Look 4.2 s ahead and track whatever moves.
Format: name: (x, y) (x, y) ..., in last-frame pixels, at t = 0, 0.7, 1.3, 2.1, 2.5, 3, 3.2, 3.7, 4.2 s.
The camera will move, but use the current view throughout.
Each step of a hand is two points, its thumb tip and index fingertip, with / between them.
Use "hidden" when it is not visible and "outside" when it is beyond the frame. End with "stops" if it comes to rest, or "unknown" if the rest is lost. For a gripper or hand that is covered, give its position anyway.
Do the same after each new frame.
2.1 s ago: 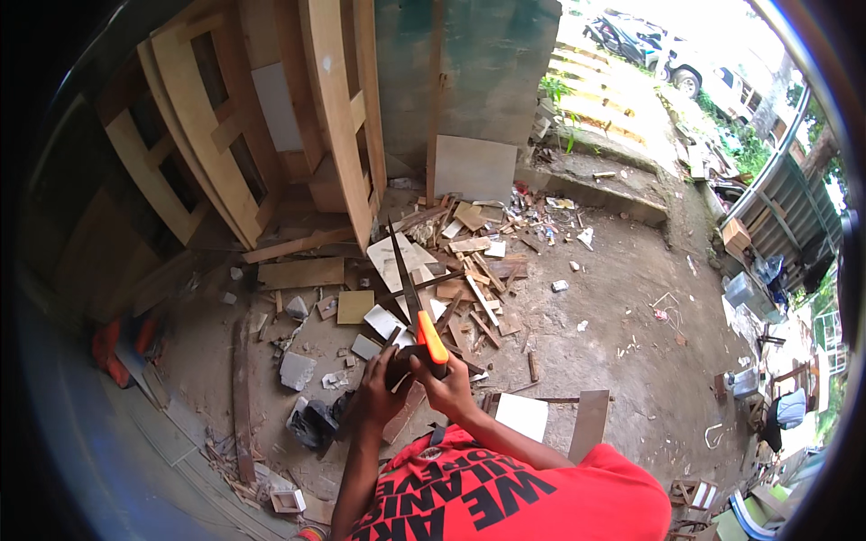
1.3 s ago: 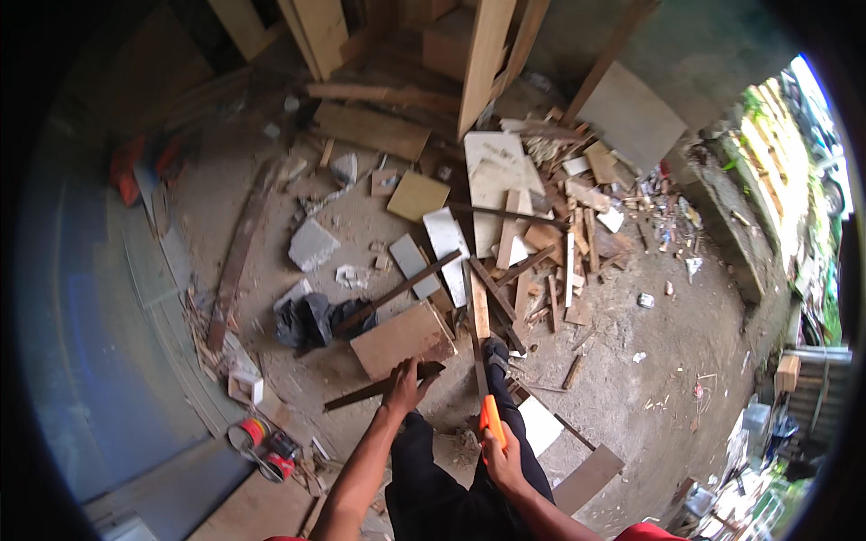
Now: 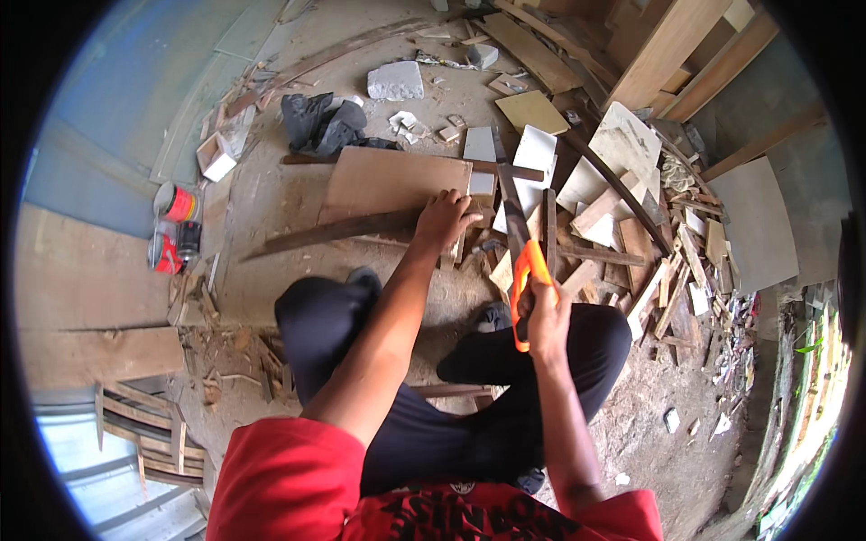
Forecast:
hand saw with orange handle: (518, 233) (499, 319) (500, 322) (494, 320) (495, 315) (494, 322) (494, 320) (494, 314) (498, 291)
left hand: (477, 218)/(467, 198) (458, 212)/(452, 209) (469, 212)/(462, 210) (470, 228)/(467, 212) stops
right hand: (534, 279)/(524, 294) (502, 365)/(497, 374) (513, 379)/(502, 393) (494, 371)/(488, 382) (497, 369)/(493, 380) (495, 381)/(493, 395) (498, 386)/(496, 399) (499, 374)/(497, 387) (508, 348)/(503, 366)

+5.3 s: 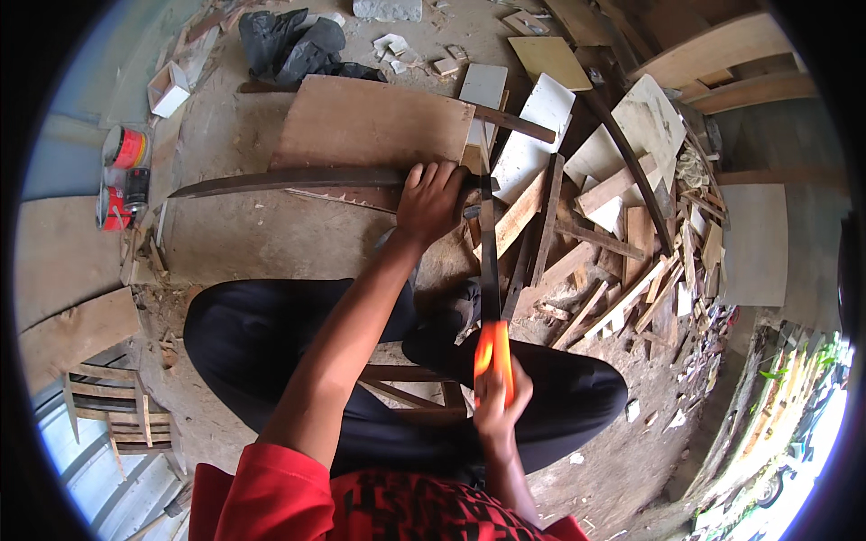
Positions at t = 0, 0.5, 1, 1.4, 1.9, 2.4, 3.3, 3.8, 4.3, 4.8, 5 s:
hand saw with orange handle: (490, 284) (491, 282) (491, 266) (494, 223) (492, 208) (495, 197) (497, 235) (564, 249) (575, 299) (651, 395) (646, 492)
long dark wooden stick: (332, 177) (336, 180) (336, 178) (327, 180) (332, 178) (337, 172) (339, 171) (350, 174) (343, 220) (455, 371) (407, 422)
left hand: (469, 191)/(463, 172) (469, 187)/(464, 167) (467, 185)/(461, 168) (466, 179)/(458, 163) (469, 178)/(464, 164) (468, 181)/(465, 167) (476, 210)/(475, 190) (481, 201)/(477, 180) (457, 240)/(464, 216) (498, 342)/(482, 309) (496, 409)/(480, 350)
right hand: (497, 368)/(484, 375) (493, 368)/(483, 377) (496, 344)/(487, 358) (506, 280)/(495, 299) (498, 259)/(491, 277) (503, 253)/(492, 259) (502, 305)/(487, 328) (520, 325)/(515, 318) (518, 316)/(524, 320) (518, 441)/(559, 389) (515, 502)/(551, 450)

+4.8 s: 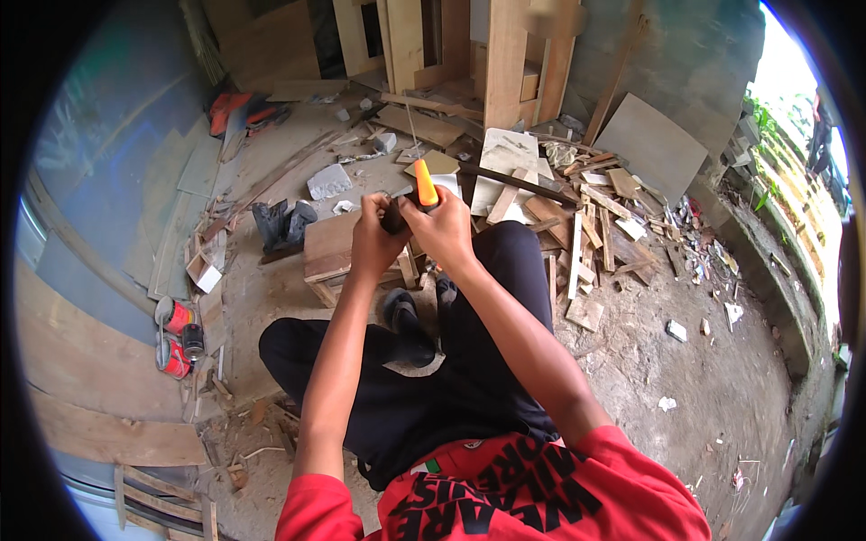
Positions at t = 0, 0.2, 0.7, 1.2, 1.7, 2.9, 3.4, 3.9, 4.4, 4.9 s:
hand saw with orange handle: (418, 158) (396, 148) (395, 136) (456, 147) (434, 197) (427, 257) (423, 253) (425, 253) (431, 267) (423, 252)
long dark wooden stick: (390, 220) (373, 226) (313, 220) (274, 220) (339, 256) (348, 262) stops
small dark wood offcut: hidden (399, 181) (441, 167) (473, 176) (443, 221) hidden hidden hidden hidden hidden
left hand: (410, 220)/(390, 204) (408, 219)/(391, 207) (410, 202)/(386, 174) (373, 201)/(368, 180) (405, 240)/(404, 219) (400, 227)/(395, 239) (404, 247)/(401, 244) (411, 257)/(402, 242) stops
right hand: (403, 200)/(421, 197) (394, 189)/(398, 180) (436, 178)/(435, 173) (482, 165)/(478, 169) (447, 219)/(447, 225) (423, 277)/(432, 283) (418, 271)/(434, 284) (425, 270)/(433, 288) (432, 288)/(439, 297) (422, 275)/(428, 284)

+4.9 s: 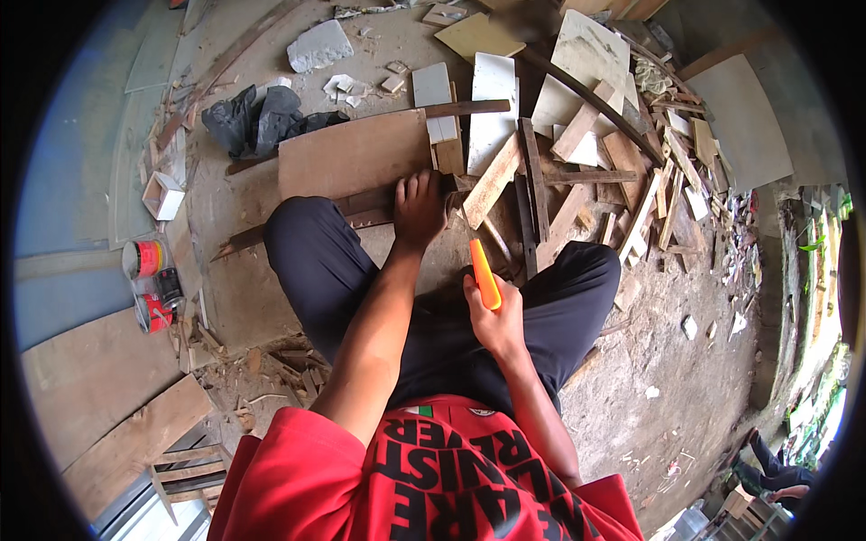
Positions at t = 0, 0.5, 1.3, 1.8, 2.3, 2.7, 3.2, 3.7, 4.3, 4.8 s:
hand saw with orange handle: (472, 237) (469, 260) (466, 248) (472, 243) (469, 248) (477, 247) (472, 250) (499, 297) (486, 289) (462, 203)
right hand: (469, 284)/(474, 294) (462, 314)/(473, 322) (463, 289)/(471, 301) (471, 289)/(480, 302) (458, 288)/(471, 310) (473, 288)/(486, 305) (462, 305)/(473, 320) (490, 361)/(497, 371) (486, 350)/(491, 362) (454, 263)/(459, 269)

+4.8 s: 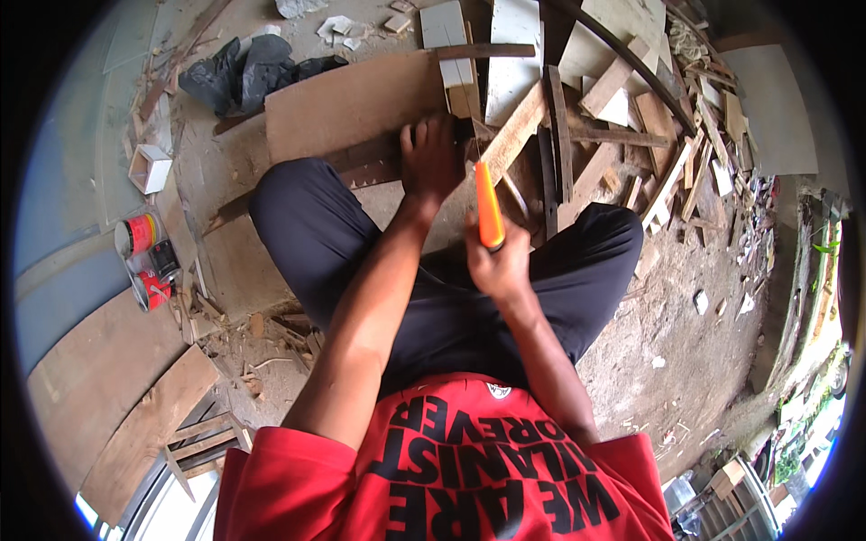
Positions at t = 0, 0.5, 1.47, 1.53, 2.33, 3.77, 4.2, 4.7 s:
hand saw with orange handle: (479, 157) (474, 146) (529, 270) (535, 252) (514, 278) (517, 287) (482, 163) (509, 234)
long dark wooden stick: (345, 158) (341, 161) (341, 178) (346, 161) (339, 158) (343, 155) (340, 154) (341, 148)
left hand: (460, 142)/(448, 116) (460, 144)/(445, 119) (455, 149)/(442, 123) (455, 153)/(442, 126) (459, 143)/(443, 116) (447, 139)/(433, 114) (462, 130)/(441, 106) (457, 125)/(445, 102)
right hand: (470, 227)/(475, 233) (469, 214)/(483, 215) (510, 379)/(527, 366) (510, 369)/(525, 360) (510, 368)/(524, 374) (513, 363)/(520, 363) (472, 219)/(475, 224) (510, 309)/(516, 319)

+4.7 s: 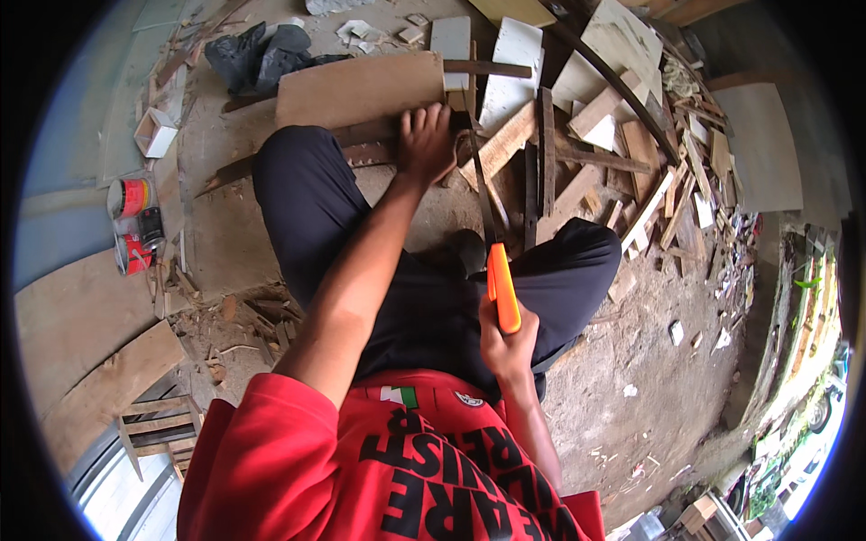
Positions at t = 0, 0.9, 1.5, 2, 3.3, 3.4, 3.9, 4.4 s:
hand saw with orange handle: (490, 230) (474, 165) (522, 182) (535, 188) stops
claw hammer with wooden handle: (498, 206) hidden hidden hidden (466, 194) (473, 189) (515, 172) (499, 185)
left hand: (454, 131)/(447, 108) (460, 135)/(448, 110) (442, 121)/(433, 98) (445, 130)/(433, 124) (461, 145)/(450, 118) (459, 146)/(448, 120) (456, 140)/(446, 115) (459, 143)/(444, 112)
right hand: (484, 300)/(489, 311) (475, 210)/(475, 224) (470, 201)/(483, 195) (467, 192)/(470, 186) (462, 187)/(474, 180) (464, 183)/(478, 178) (524, 142)/(528, 142) (494, 148)/(514, 134)

